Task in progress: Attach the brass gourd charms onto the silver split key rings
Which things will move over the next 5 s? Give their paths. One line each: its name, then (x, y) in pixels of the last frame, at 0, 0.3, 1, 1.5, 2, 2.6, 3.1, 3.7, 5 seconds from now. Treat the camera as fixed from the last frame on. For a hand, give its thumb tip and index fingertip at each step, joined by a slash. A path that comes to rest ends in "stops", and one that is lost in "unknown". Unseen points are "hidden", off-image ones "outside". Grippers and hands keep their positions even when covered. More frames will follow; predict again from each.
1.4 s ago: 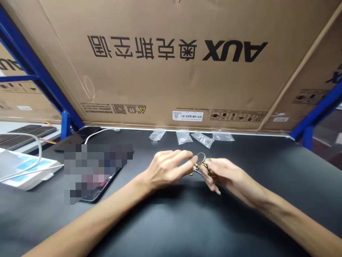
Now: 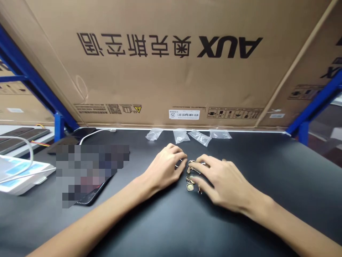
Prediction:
silver split key ring: hidden (193, 164) (194, 158) (189, 151) (195, 158) (195, 159) (194, 157) (197, 156) (174, 159)
bunch of brass gourd charms: hidden (195, 167) (196, 167) (191, 157) (200, 162) (202, 164) (205, 165) (201, 168) (206, 190)
left hand: (186, 161)/(188, 161) (193, 168)/(193, 166) (192, 161)/(197, 159) (192, 152)/(192, 157) (198, 158)/(195, 166) (198, 160)/(199, 166) (196, 161)/(194, 167) (190, 160)/(193, 159) (174, 156)/(176, 159)
right hand: (194, 177)/(190, 170) (198, 164)/(196, 165) (199, 158)/(196, 160) (203, 152)/(201, 145) (197, 161)/(193, 159) (199, 160)/(193, 158) (197, 163)/(192, 163) (199, 162)/(200, 174) (205, 199)/(210, 197)

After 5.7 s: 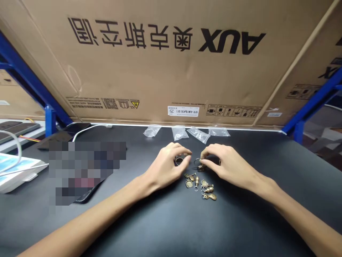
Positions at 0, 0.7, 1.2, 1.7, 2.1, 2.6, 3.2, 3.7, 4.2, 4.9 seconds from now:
silver split key ring: (198, 162) (195, 151) (197, 155) (197, 154) (196, 153) (197, 154) (198, 157) (199, 152) (194, 157) (173, 162)
bunch of brass gourd charms: (202, 166) (198, 156) (206, 160) (207, 161) (206, 161) (207, 161) (202, 165) (198, 163) (197, 167) (202, 164)
left hand: (190, 158)/(193, 157) (196, 152)/(194, 158) (198, 153)/(200, 161) (201, 158)/(201, 160) (199, 158)/(200, 161) (199, 159)/(200, 162) (194, 161)/(192, 165) (188, 154)/(193, 153) (193, 156)/(199, 154) (170, 157)/(175, 160)
right hand: (202, 161)/(202, 162) (196, 159)/(192, 160) (201, 159)/(199, 166) (200, 161)/(199, 169) (200, 160)/(200, 169) (201, 161)/(199, 169) (197, 162)/(197, 175) (198, 160)/(200, 172) (193, 165)/(199, 178) (202, 165)/(203, 170)

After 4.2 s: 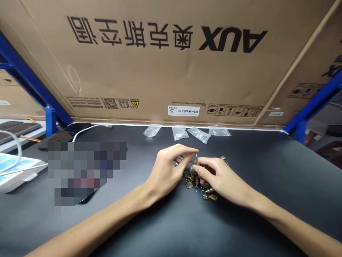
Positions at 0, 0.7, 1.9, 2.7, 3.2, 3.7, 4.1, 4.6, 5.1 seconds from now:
silver split key ring: (194, 158) (173, 162) hidden hidden hidden hidden hidden hidden hidden
silver split key ring: hidden hidden (216, 160) (200, 153) (196, 151) (197, 153) (195, 155) (197, 159) (196, 161)
bunch of brass gourd charms: (197, 168) (203, 165) (202, 172) stops
bunch of brass gourd charms: hidden hidden (226, 166) (199, 163) (203, 157) (199, 160) (199, 160) (199, 170) (199, 171)
left hand: (193, 156)/(199, 154) (170, 157)/(175, 160) (175, 157)/(176, 165) (198, 159)/(200, 160) (198, 151)/(194, 161) (199, 154)/(200, 160) (198, 158)/(198, 162) (188, 161)/(190, 164) (197, 156)/(199, 161)
right hand: (193, 165)/(199, 179) (203, 165)/(203, 170) (222, 163)/(223, 162) (203, 156)/(201, 155) (200, 158)/(194, 159) (200, 159)/(197, 166) (198, 161)/(197, 172) (198, 168)/(202, 181) (195, 167)/(197, 179)

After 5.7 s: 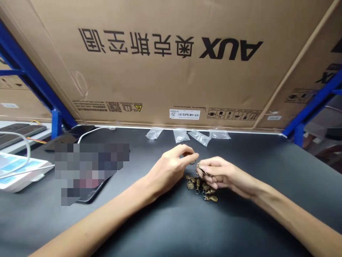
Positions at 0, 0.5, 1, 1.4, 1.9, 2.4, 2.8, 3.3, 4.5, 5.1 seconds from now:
silver split key ring: hidden (172, 168) (172, 168) (172, 168) (172, 168) (172, 168) (172, 168) (172, 168) (172, 167) (179, 156)
silver split key ring: (192, 160) (174, 154) stops
bunch of brass gourd charms: (204, 173) (212, 158) (211, 163) stops
left hand: (183, 157)/(198, 157) (172, 151)/(176, 153) (166, 144)/(157, 149) (162, 138)/(161, 153) (159, 141)/(164, 154) (156, 146)/(162, 138) (157, 148)/(162, 145) (159, 144)/(165, 139) (167, 160)/(173, 163) (178, 161)/(178, 160)
right hand: (199, 167)/(204, 179) (212, 159)/(211, 161) (216, 144)/(220, 156) (211, 145)/(217, 156) (228, 152)/(221, 150) (227, 153)/(225, 154) (226, 151)/(220, 153) (225, 143)/(216, 142) (227, 153)/(223, 156) (228, 147)/(221, 149)

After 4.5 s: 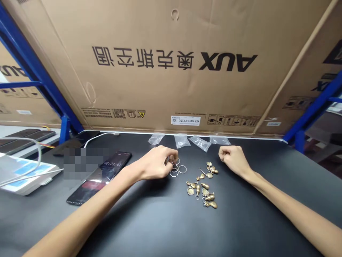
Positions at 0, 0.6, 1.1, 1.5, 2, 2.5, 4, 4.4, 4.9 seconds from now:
silver split key ring: (174, 172) (180, 161) (198, 167) (200, 172) (200, 174) (191, 161) (193, 160) (190, 157) (191, 157)
left hand: (168, 165)/(174, 168) (179, 166)/(179, 165) (198, 172)/(198, 174) (202, 175)/(200, 184) (203, 180)/(200, 185) (191, 164)/(193, 168) (195, 165)/(195, 168) (191, 159)/(191, 162) (193, 160)/(191, 163)
right hand: (227, 158)/(224, 162) (228, 152)/(221, 154) (202, 167)/(198, 171) (205, 170)/(201, 173) (204, 171)/(199, 173) (214, 172)/(214, 173) (205, 167)/(201, 164) (212, 167)/(209, 166) (213, 162)/(212, 165)

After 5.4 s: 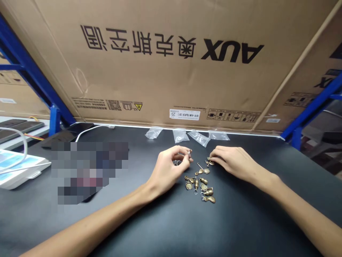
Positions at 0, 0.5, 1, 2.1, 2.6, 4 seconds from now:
silver split key ring: (190, 153) (193, 154) (197, 161) (192, 152) (191, 153) (191, 150)
bunch of brass gourd charms: (209, 161) (204, 161) (201, 167) (193, 161) (188, 164) (193, 160)
left hand: (191, 157)/(191, 161) (190, 162)/(195, 162) (195, 166)/(198, 168) (193, 151)/(194, 154) stops
right hand: (212, 158)/(212, 161) (207, 159)/(205, 159) (204, 164)/(201, 165) (213, 153)/(209, 153) (211, 162)/(209, 163) (209, 158)/(205, 157)

